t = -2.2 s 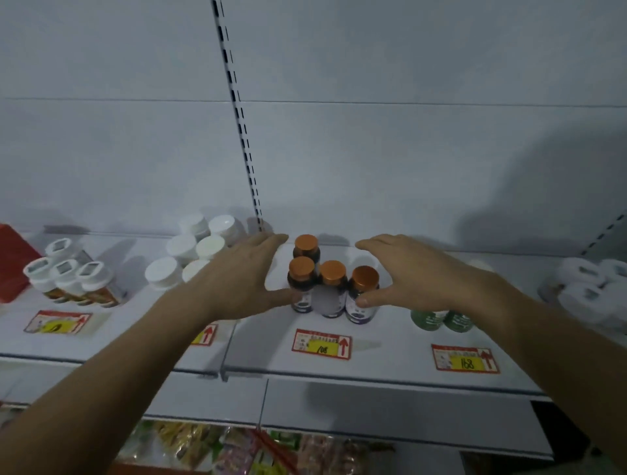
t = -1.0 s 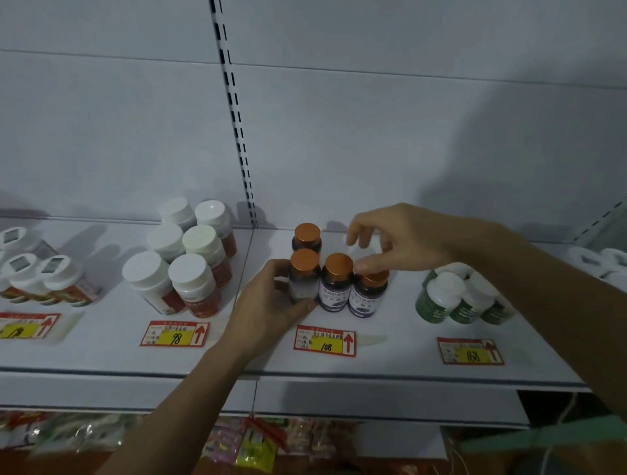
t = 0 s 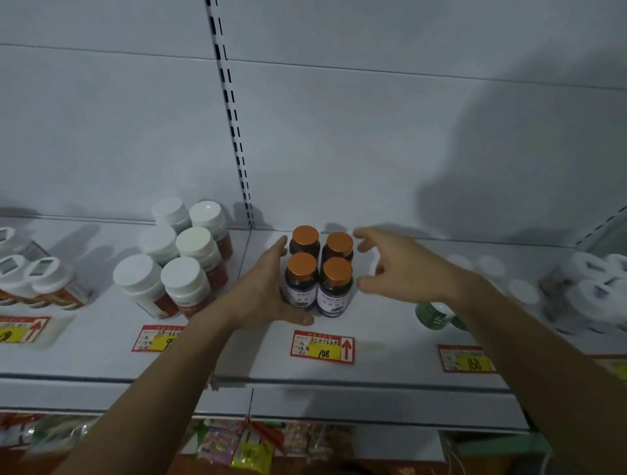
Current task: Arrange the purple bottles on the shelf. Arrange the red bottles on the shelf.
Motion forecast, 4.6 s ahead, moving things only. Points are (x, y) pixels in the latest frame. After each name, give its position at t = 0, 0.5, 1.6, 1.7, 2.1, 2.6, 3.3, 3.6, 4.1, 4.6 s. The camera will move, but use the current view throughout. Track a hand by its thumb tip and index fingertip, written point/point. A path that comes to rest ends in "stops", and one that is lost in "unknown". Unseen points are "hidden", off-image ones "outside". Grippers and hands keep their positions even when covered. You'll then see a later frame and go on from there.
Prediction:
purple bottle with orange cap: (301, 281) (304, 281) (310, 290) stops
purple bottle with orange cap: (305, 241) (307, 244) (312, 252) (307, 255) stops
left hand: (319, 323)/(297, 234) (318, 313)/(311, 247) (328, 326)/(313, 257) (328, 336)/(310, 248) (275, 283)/(265, 193) (144, 293)/(133, 192) (133, 330)/(113, 234) (150, 318)/(146, 255) (153, 312)/(152, 281) (125, 231)/(163, 223)
right hand: (353, 285)/(351, 229) (326, 314)/(330, 258) (336, 327)/(339, 264) (342, 332)/(345, 261) (365, 282)/(361, 193) (231, 278)/(235, 196) (161, 325)/(222, 243) (171, 320)/(213, 253) (177, 317)/(204, 282) (213, 229)/(226, 225)

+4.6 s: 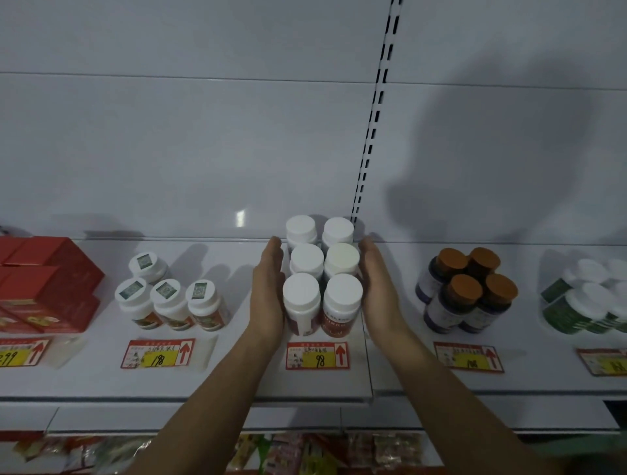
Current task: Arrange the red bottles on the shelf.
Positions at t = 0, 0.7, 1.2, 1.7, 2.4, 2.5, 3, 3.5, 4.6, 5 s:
red bottle with white cap: (341, 305) (341, 305) (343, 304) (339, 301) (337, 321) (337, 321) (337, 321) (337, 321) (341, 303) (341, 304)
left hand: (279, 251)/(307, 241) (289, 247)/(313, 243) (320, 345)/(298, 233) (314, 337)/(310, 238) (317, 355)/(283, 286) (316, 349)/(285, 295) (308, 341)/(288, 308) (311, 341)/(290, 309) (313, 336)/(290, 300) (262, 259)/(265, 243)
right hand: (361, 245)/(351, 240) (358, 248)/(340, 241) (340, 340)/(338, 240) (339, 332)/(338, 236) (314, 298)/(307, 265) (292, 297)/(299, 263) (289, 318)/(288, 283) (293, 329)/(274, 294) (340, 304)/(325, 274) (380, 240)/(372, 224)

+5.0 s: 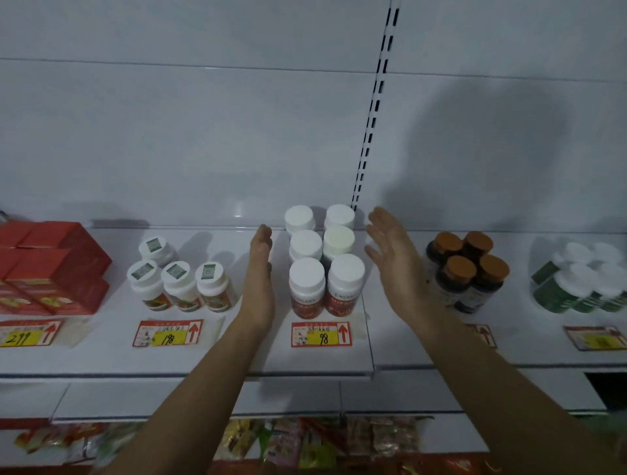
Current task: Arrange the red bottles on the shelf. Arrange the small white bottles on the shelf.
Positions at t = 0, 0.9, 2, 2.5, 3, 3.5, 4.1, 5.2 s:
small white bottle with cap sticker: (215, 286) (215, 286) (215, 286) (215, 286) (215, 286) (218, 276) (192, 247) (175, 250)
left hand: (269, 242)/(270, 228) (296, 230)/(314, 237) (254, 229)/(251, 193) (146, 237)/(147, 193) (98, 266)/(114, 226) (125, 264)/(150, 232) (138, 266)/(151, 243) (138, 278)/(150, 268)
right hand: (381, 222)/(372, 210) (353, 236)/(338, 232) (377, 236)/(370, 200) (258, 222)/(262, 180) (191, 256)/(191, 232) (211, 272)/(209, 250) (181, 256)/(175, 240) (163, 281)/(170, 259)

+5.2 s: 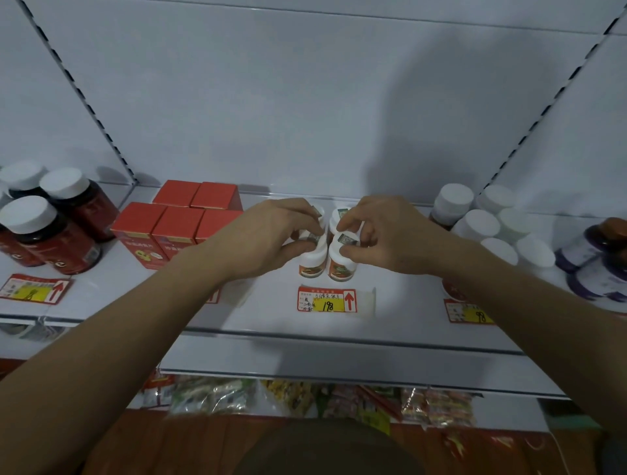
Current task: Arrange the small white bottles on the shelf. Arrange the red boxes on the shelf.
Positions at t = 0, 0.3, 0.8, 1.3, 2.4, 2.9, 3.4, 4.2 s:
group of red boxes: (176, 222) (176, 222) (176, 222) (176, 222) (176, 222) (176, 222) (176, 222) (188, 228)
left hand: (315, 244)/(320, 235) (311, 243)/(320, 234) (315, 246)/(324, 235) (327, 274)/(311, 200) (332, 277)/(326, 218) (318, 273)/(309, 169) (145, 245)/(148, 159) (172, 258)/(200, 174)
right hand: (338, 249)/(336, 227) (339, 246)/(338, 224) (340, 246)/(342, 224) (343, 283)/(341, 213) (344, 282)/(343, 223) (351, 282)/(359, 188) (223, 248)/(230, 168) (185, 251)/(213, 183)

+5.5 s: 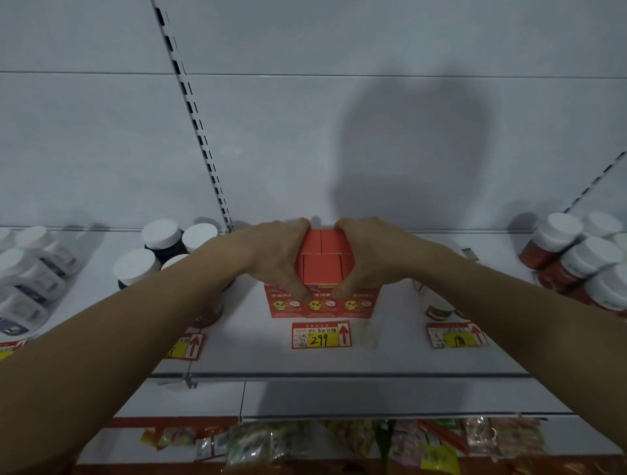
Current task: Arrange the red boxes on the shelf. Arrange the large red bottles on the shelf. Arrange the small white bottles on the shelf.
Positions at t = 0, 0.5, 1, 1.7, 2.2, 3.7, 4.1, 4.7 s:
group of large red bottles: (168, 257) (168, 257) (168, 257) (168, 257) (171, 271) stops
left hand: (312, 302)/(313, 239) (313, 307)/(310, 245) (282, 287)/(258, 195) (122, 303)/(120, 207) (133, 311)/(166, 201) (138, 325)/(169, 219) (75, 313)/(100, 196) outside
right hand: (332, 300)/(333, 238) (333, 307)/(335, 243) (326, 297)/(325, 222) (159, 300)/(181, 221) (158, 312)/(189, 216) (161, 319)/(184, 220) (149, 307)/(175, 206) outside/(7, 224)

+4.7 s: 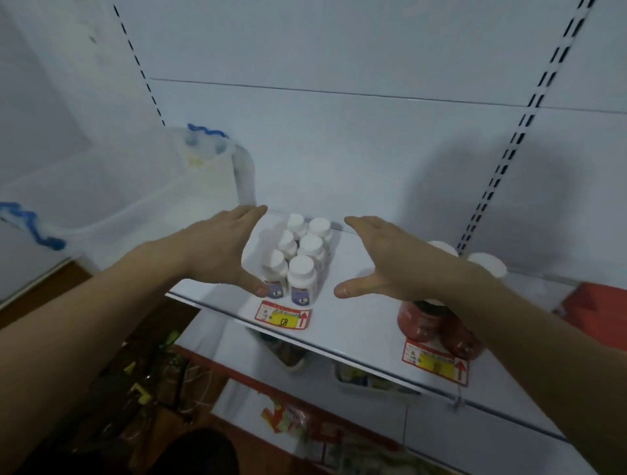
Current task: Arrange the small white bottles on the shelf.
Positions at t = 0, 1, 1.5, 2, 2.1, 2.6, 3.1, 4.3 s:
left hand: (275, 297)/(271, 207) (271, 297)/(284, 250) (269, 299)/(283, 253) (289, 205)/(292, 201) (293, 208)/(297, 205) (292, 217)/(298, 220) (275, 229)/(279, 213) (269, 300)/(280, 258)
right hand: (337, 292)/(346, 216) (289, 296)/(313, 249) (285, 300)/(318, 254) (313, 217)/(317, 207) (314, 224)/(318, 214) (322, 232)/(321, 219) (339, 246)/(339, 217) (297, 305)/(325, 266)

